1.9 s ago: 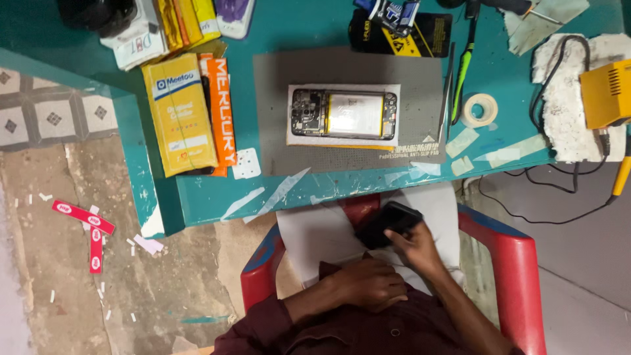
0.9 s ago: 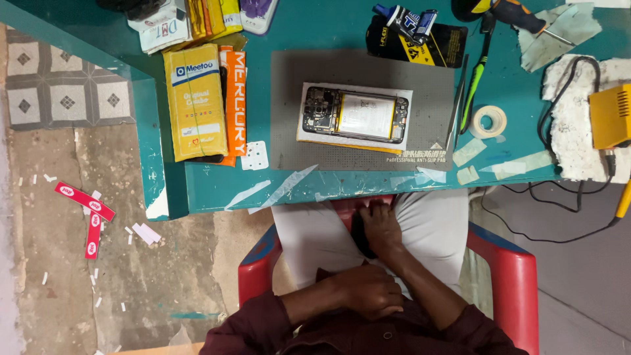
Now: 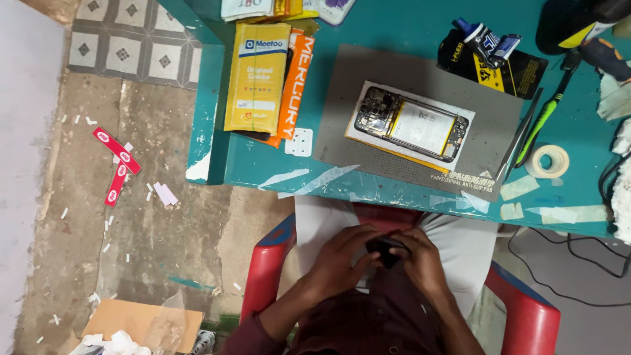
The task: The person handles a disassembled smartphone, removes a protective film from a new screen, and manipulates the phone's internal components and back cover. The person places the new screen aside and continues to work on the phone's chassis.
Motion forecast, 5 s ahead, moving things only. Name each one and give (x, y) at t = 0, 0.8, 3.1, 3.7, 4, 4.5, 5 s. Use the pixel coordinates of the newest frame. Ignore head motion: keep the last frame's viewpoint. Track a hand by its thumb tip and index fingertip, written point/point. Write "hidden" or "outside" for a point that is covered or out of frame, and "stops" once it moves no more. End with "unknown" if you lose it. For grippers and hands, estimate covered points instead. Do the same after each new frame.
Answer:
black smartphone: (385, 250) (332, 70) hidden hidden hidden hidden hidden
opened smartphone with new Crown screen: (411, 124) (411, 124) (411, 124) (411, 124) (411, 124) (405, 121) (427, 117)
left hand: (376, 257)/(378, 231) (324, 92)/(312, 60) outside (361, 151)/(349, 109) (360, 148)/(347, 108) (347, 139)/(348, 109) (328, 147)/(321, 111)
right hand: (393, 248)/(392, 232) (502, 215)/(502, 209) (506, 34)/(496, 33) (402, 173)/(424, 90) (406, 165)/(427, 89) (406, 151)/(402, 118) (427, 162)/(428, 126)

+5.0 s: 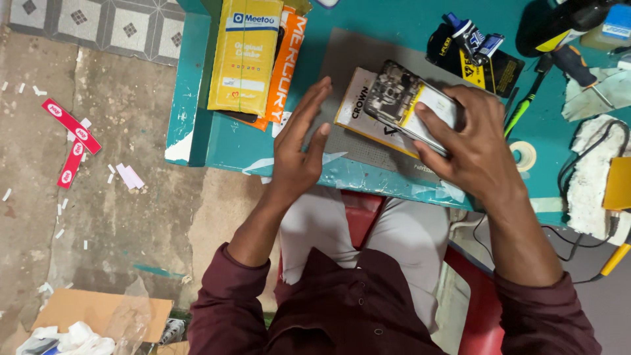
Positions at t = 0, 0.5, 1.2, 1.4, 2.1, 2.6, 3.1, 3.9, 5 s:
opened smartphone with new Crown screen: (414, 106) (429, 181) (400, 171) (397, 163) (424, 62) (419, 46) (417, 45) (422, 50) (407, 68)
left hand: (329, 127)/(325, 90) (372, 120)/(433, 151) (359, 130)/(422, 141) (353, 121)/(414, 133) (387, 10)/(453, 34) outside/(446, 13) outside/(442, 18) outside/(446, 22) (378, 9)/(443, 41)
right hand: (418, 146)/(422, 111) (477, 198)/(405, 179) (438, 184)/(379, 170) (430, 175)/(376, 163) (478, 78)/(427, 72) (480, 58)/(432, 65) (477, 57)/(434, 73) (478, 63)/(439, 74) (512, 44)/(515, 40)

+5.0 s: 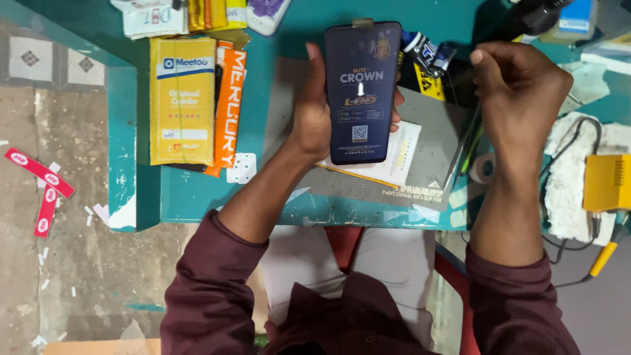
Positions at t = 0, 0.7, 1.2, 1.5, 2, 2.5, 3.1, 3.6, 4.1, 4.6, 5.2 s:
opened smartphone with new Crown screen: (362, 93) (370, 109) (375, 115) (386, 123) stops
pale green cleaning cloth: (587, 84) (587, 84) (582, 90) (465, 80) (426, 80) (452, 83) (458, 84) (434, 77) (449, 117) (453, 129) (454, 126)
left hand: (305, 49)/(392, 71) (337, 61)/(398, 92) (342, 65)/(402, 97) (359, 79)/(412, 106) stops
right hand: (478, 57)/(481, 51) (549, 115)/(545, 113) (617, 93)/(623, 79) (509, 71)/(504, 59) (446, 68)/(425, 65) (471, 65)/(451, 66) (466, 57)/(480, 39) (430, 70)/(430, 69) (444, 86)/(447, 69) (438, 88)/(440, 90) (438, 82)/(440, 82)

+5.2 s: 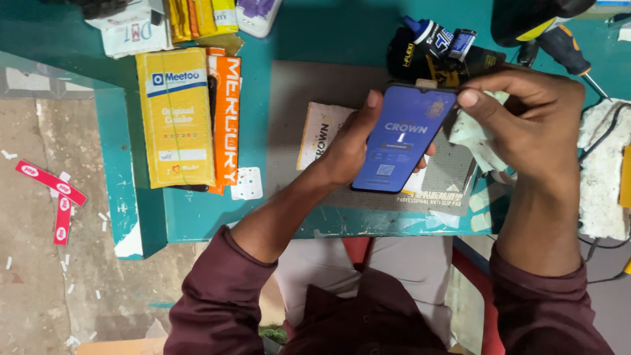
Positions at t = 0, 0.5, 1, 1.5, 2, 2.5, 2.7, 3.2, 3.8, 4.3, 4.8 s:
opened smartphone with new Crown screen: (401, 138) (401, 137) (399, 132) (395, 127) (391, 122) (390, 119) (391, 120) (391, 121) (389, 115) (388, 116) (381, 126)
pale green cleaning cloth: (479, 130) (471, 129) (452, 118) (446, 125) (440, 125) (441, 121) (442, 122) (441, 129) (459, 120) (470, 126) (470, 126)
left hand: (369, 95)/(431, 117) (367, 95)/(430, 119) (360, 91)/(429, 107) (350, 84)/(425, 102) (342, 85)/(422, 97) (340, 82)/(421, 95) (339, 80)/(421, 94) (338, 85)/(419, 89) (337, 78)/(418, 82) (336, 76)/(418, 83) (322, 88)/(409, 81)
right hand: (464, 91)/(466, 89) (473, 78)/(472, 80) (457, 88)/(460, 67) (446, 94)/(451, 80) (443, 91)/(450, 79) (460, 87)/(463, 71) (459, 89)/(458, 72) (448, 99)/(446, 76) (481, 94)/(476, 79) (486, 85)/(483, 62) (516, 80)/(501, 89)

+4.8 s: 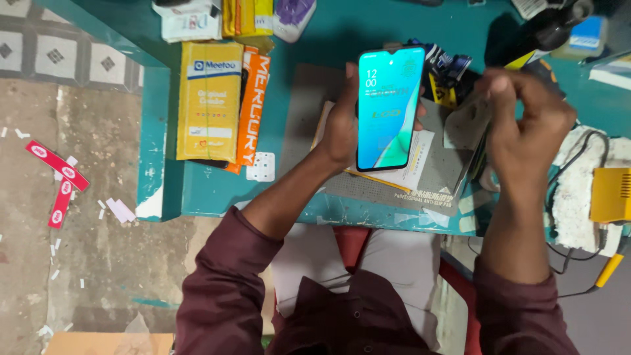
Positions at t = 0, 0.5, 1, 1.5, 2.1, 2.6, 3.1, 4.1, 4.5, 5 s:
opened smartphone with new Crown screen: (388, 108) (407, 206) (406, 219) (348, 153) (326, 141) (317, 159) (312, 202) stops
yellow Meetoo packet: (210, 101) (210, 101) (210, 101) (210, 101) (210, 101) (210, 101) (210, 73) (323, 161) (320, 195) (410, 128)
green rubber band: (207, 101) (207, 101) (207, 101) (207, 101) hidden hidden hidden (301, 180) (279, 168) (191, 96)
left hand: (346, 67)/(414, 75) (363, 123)/(441, 127) (333, 130)/(401, 135) (321, 160)/(308, 89) (323, 156)/(307, 87) (236, 120)/(208, 101) (236, 109)/(186, 89) (303, 177)/(294, 172) (268, 155)/(278, 150) (197, 114)/(200, 111)
right hand: (499, 76)/(487, 88) (468, 186)/(399, 165) (470, 217)/(408, 178) (392, 169)/(401, 136) (370, 163)/(376, 128) (370, 170)/(375, 134) (226, 104)/(233, 91) (327, 186)/(338, 190) (324, 219)/(332, 213) (403, 163)/(413, 152)

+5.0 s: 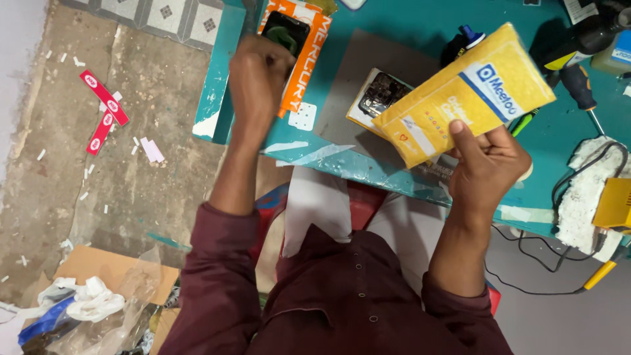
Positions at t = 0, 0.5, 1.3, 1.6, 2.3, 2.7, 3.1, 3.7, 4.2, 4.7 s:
yellow Meetoo packet: (463, 97) (407, 124) (372, 146) (370, 147) (344, 120) (336, 115) (334, 113) (340, 86) (363, 31) (370, 25)
green rubber band: (283, 39) (267, 35) stops
dark phone back cover: hidden hidden (414, 143) (415, 154) (423, 127) (438, 122) (451, 119) (474, 84) (484, 72) (479, 75)
left hand: (280, 59)/(285, 56) (368, 127)/(339, 65) (378, 182)/(389, 115) (377, 182)/(397, 114) (349, 161)/(362, 83) (341, 156)/(355, 78) (339, 155)/(351, 76) (344, 128)/(357, 51) (375, 74)/outside (382, 63)/outside
right hand: (456, 120)/(465, 113) (404, 154)/(411, 156) (415, 160)/(420, 144) (412, 161)/(411, 153) (477, 126)/(472, 128) (492, 126)/(486, 123) (506, 123)/(497, 120) (523, 102)/(514, 101) (525, 95)/(517, 96) (523, 99)/(513, 99)

